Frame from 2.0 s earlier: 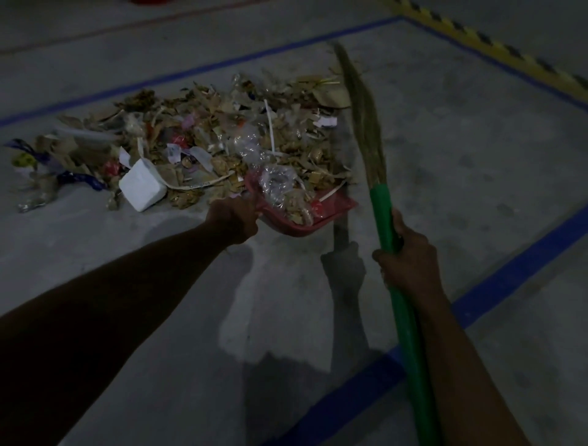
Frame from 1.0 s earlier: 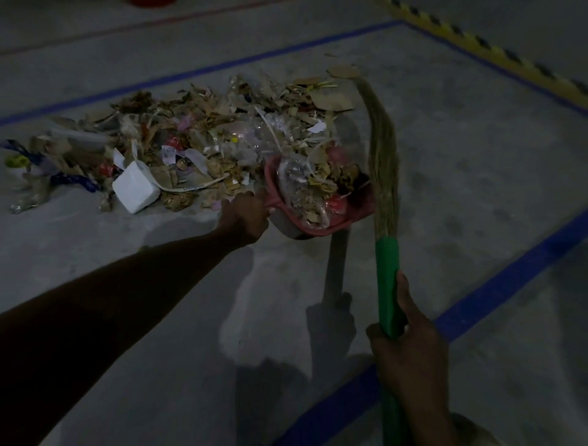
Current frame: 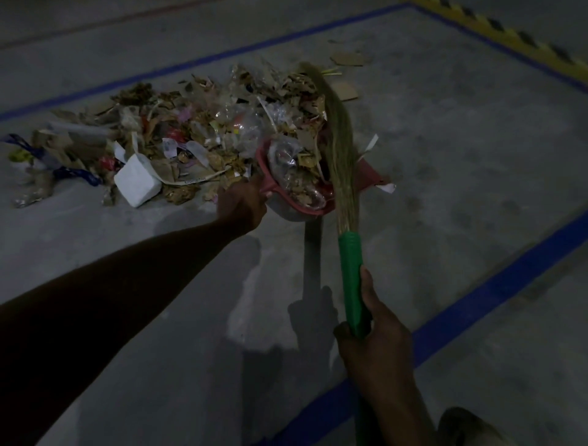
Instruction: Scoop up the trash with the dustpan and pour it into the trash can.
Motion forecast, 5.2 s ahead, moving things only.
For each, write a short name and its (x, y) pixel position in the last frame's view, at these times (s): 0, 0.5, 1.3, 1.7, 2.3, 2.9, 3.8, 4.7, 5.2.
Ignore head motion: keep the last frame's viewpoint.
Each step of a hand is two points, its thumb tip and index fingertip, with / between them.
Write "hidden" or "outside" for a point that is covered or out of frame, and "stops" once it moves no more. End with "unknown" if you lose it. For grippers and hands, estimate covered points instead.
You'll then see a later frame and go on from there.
red plastic dustpan: (311, 182) (308, 182) (312, 179) (311, 174) (313, 182) hidden hidden hidden outside
grass broom with green handle: (350, 248) (359, 242) (344, 244) (345, 244) (345, 235) hidden hidden hidden hidden
bunch of clear plastic and paper scraps: (300, 171) (300, 171) (296, 160) (295, 156) (299, 157) hidden hidden hidden outside
right hand: (336, 325)/(371, 263) (344, 316)/(380, 255) (329, 300)/(361, 246) (329, 309)/(364, 252) (333, 289)/(364, 235) unknown

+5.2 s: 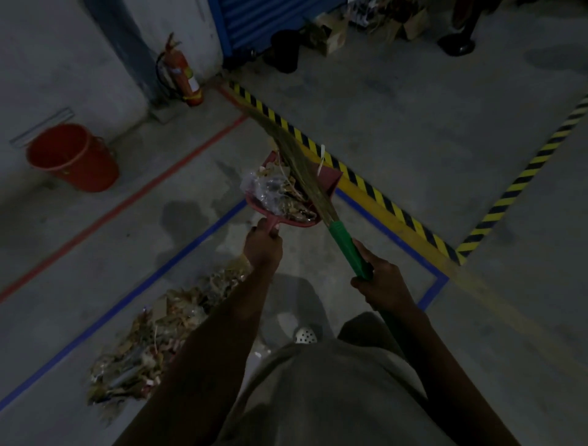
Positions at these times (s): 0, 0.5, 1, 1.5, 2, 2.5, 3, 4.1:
red plastic dustpan: (291, 193) (298, 96) (271, 58) (202, 41) (139, 38) (71, 57) (16, 72) (36, 117)
grass broom with green handle: (339, 233) (342, 111) (312, 64) (243, 36) (176, 23) (104, 29) (60, 53) (48, 83)
bunch of clear plastic and paper scraps: (279, 189) (278, 124) (256, 101) (196, 94) (141, 101) (85, 125) (48, 136) (75, 156)
left hand: (275, 223)/(268, 221) (288, 121)/(283, 122) (267, 79)/(262, 83) (208, 58)/(205, 64) (152, 50)/(150, 57) (89, 67)/(89, 75) (29, 80)/(29, 88) (32, 119)/(28, 123)
right hand: (354, 277)/(357, 234) (359, 139)/(355, 109) (330, 83)/(322, 59) (266, 49)/(253, 32) (201, 27)/(183, 18) (128, 25)/(112, 26) (87, 49)/(71, 48) (57, 76)/(52, 81)

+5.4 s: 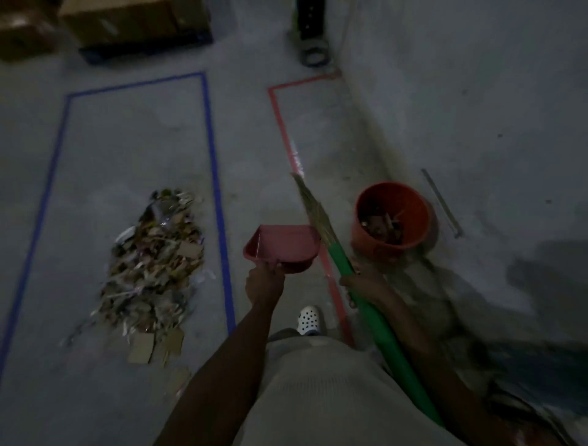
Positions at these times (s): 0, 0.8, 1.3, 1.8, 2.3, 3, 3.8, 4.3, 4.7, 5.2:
red plastic dustpan: (283, 246) outside outside outside outside outside outside outside outside outside
grass broom with green handle: (345, 267) outside outside (171, 434) outside outside (79, 440) outside outside outside
left hand: (275, 269)/(266, 270) outside outside outside outside outside outside outside outside outside
right hand: (341, 288)/(341, 269) outside/(185, 440) outside outside/(173, 422) outside/(145, 444) outside outside/(83, 432) outside outside outside

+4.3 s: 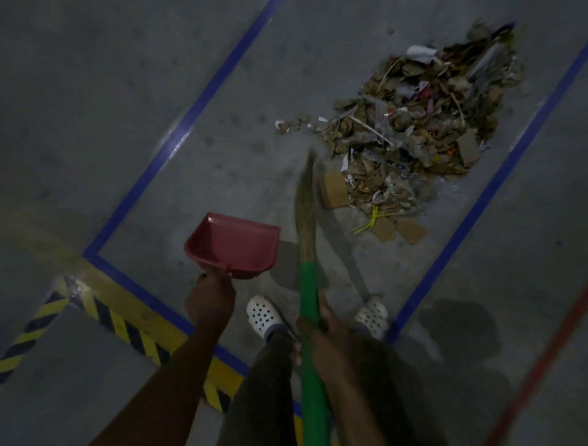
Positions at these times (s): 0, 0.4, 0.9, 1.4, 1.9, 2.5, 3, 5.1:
red plastic dustpan: (234, 245) (214, 169) (257, 118) (284, 108) (252, 85) (289, 136) (290, 156) (312, 171)
grass broom with green handle: (309, 285) (279, 190) (338, 172) (303, 157) (294, 169) (317, 220) (300, 228) (297, 218)
left hand: (227, 278)/(211, 271) (201, 196)/(186, 193) (234, 139)/(222, 127) (254, 119)/(250, 107) (212, 86)/(218, 75) (260, 137)/(262, 129) (268, 152)/(268, 148) (296, 147)/(304, 142)
right hand: (293, 320)/(300, 300) (272, 198)/(274, 186) (311, 199)/(339, 177) (285, 159)/(317, 153) (265, 172)/(304, 181) (311, 213)/(312, 220) (298, 219)/(296, 225) (291, 212)/(315, 213)

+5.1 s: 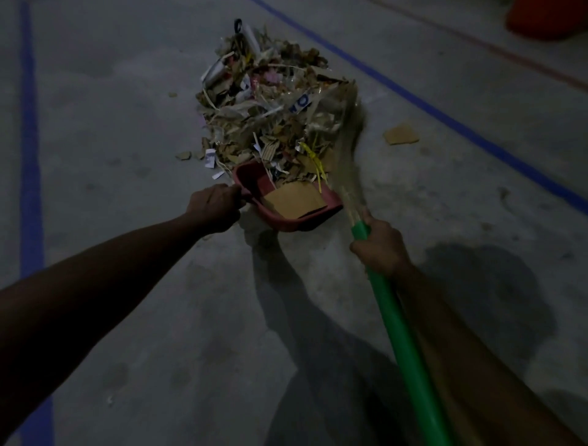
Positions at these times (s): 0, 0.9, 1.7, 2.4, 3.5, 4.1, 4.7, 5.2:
red plastic dustpan: (287, 200) (268, 198) (270, 188) (270, 192) (280, 194) (312, 165) (303, 136) (299, 127)
grass broom with green handle: (365, 244) (317, 249) (310, 150) (372, 197) (380, 234) (389, 199) (384, 187) (368, 187)
bunch of brown cardboard scraps: (296, 170) (273, 175) (280, 177) (275, 177) (277, 172) (308, 145) (301, 113) (292, 105)
left hand: (236, 205)/(236, 192) (226, 204)/(219, 200) (230, 192)/(219, 187) (233, 202)/(222, 201) (232, 198)/(227, 193) (270, 177)/(270, 168) (260, 162)/(263, 148) (270, 159)/(265, 147)
right hand: (350, 248)/(364, 209) (310, 269)/(321, 217) (313, 179)/(312, 144) (376, 212)/(360, 161) (375, 253)/(375, 195) (379, 211)/(393, 154) (370, 198)/(396, 138) (356, 201)/(378, 139)

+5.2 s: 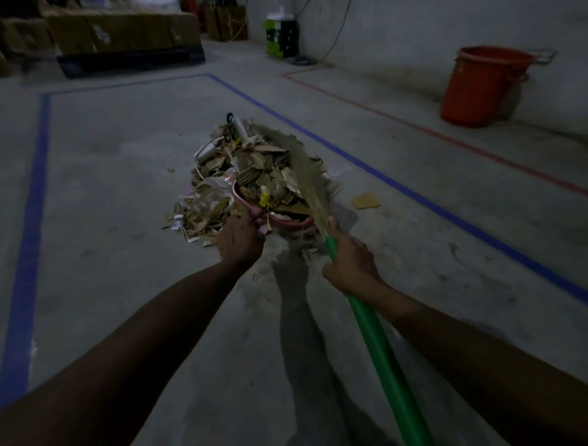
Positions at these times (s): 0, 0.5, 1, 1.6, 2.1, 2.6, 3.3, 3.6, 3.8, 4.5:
red plastic dustpan: (277, 202) (288, 194) (300, 192) (293, 201) (291, 184) outside hidden hidden hidden hidden
grass broom with green handle: (334, 248) (343, 239) (349, 242) (350, 234) (344, 224) outside hidden hidden hidden hidden
bunch of brown cardboard scraps: (274, 180) (285, 172) (296, 168) (291, 180) (286, 163) outside hidden hidden hidden hidden
left hand: (255, 227)/(251, 217) (268, 220)/(262, 216) (278, 218)/(274, 216) (267, 222)/(263, 217) (269, 202)/(266, 201) outside unknown
right hand: (325, 260)/(338, 212) (332, 254)/(347, 205) (334, 258)/(355, 207) (336, 251)/(356, 200) (334, 241)/(344, 193) outside unknown

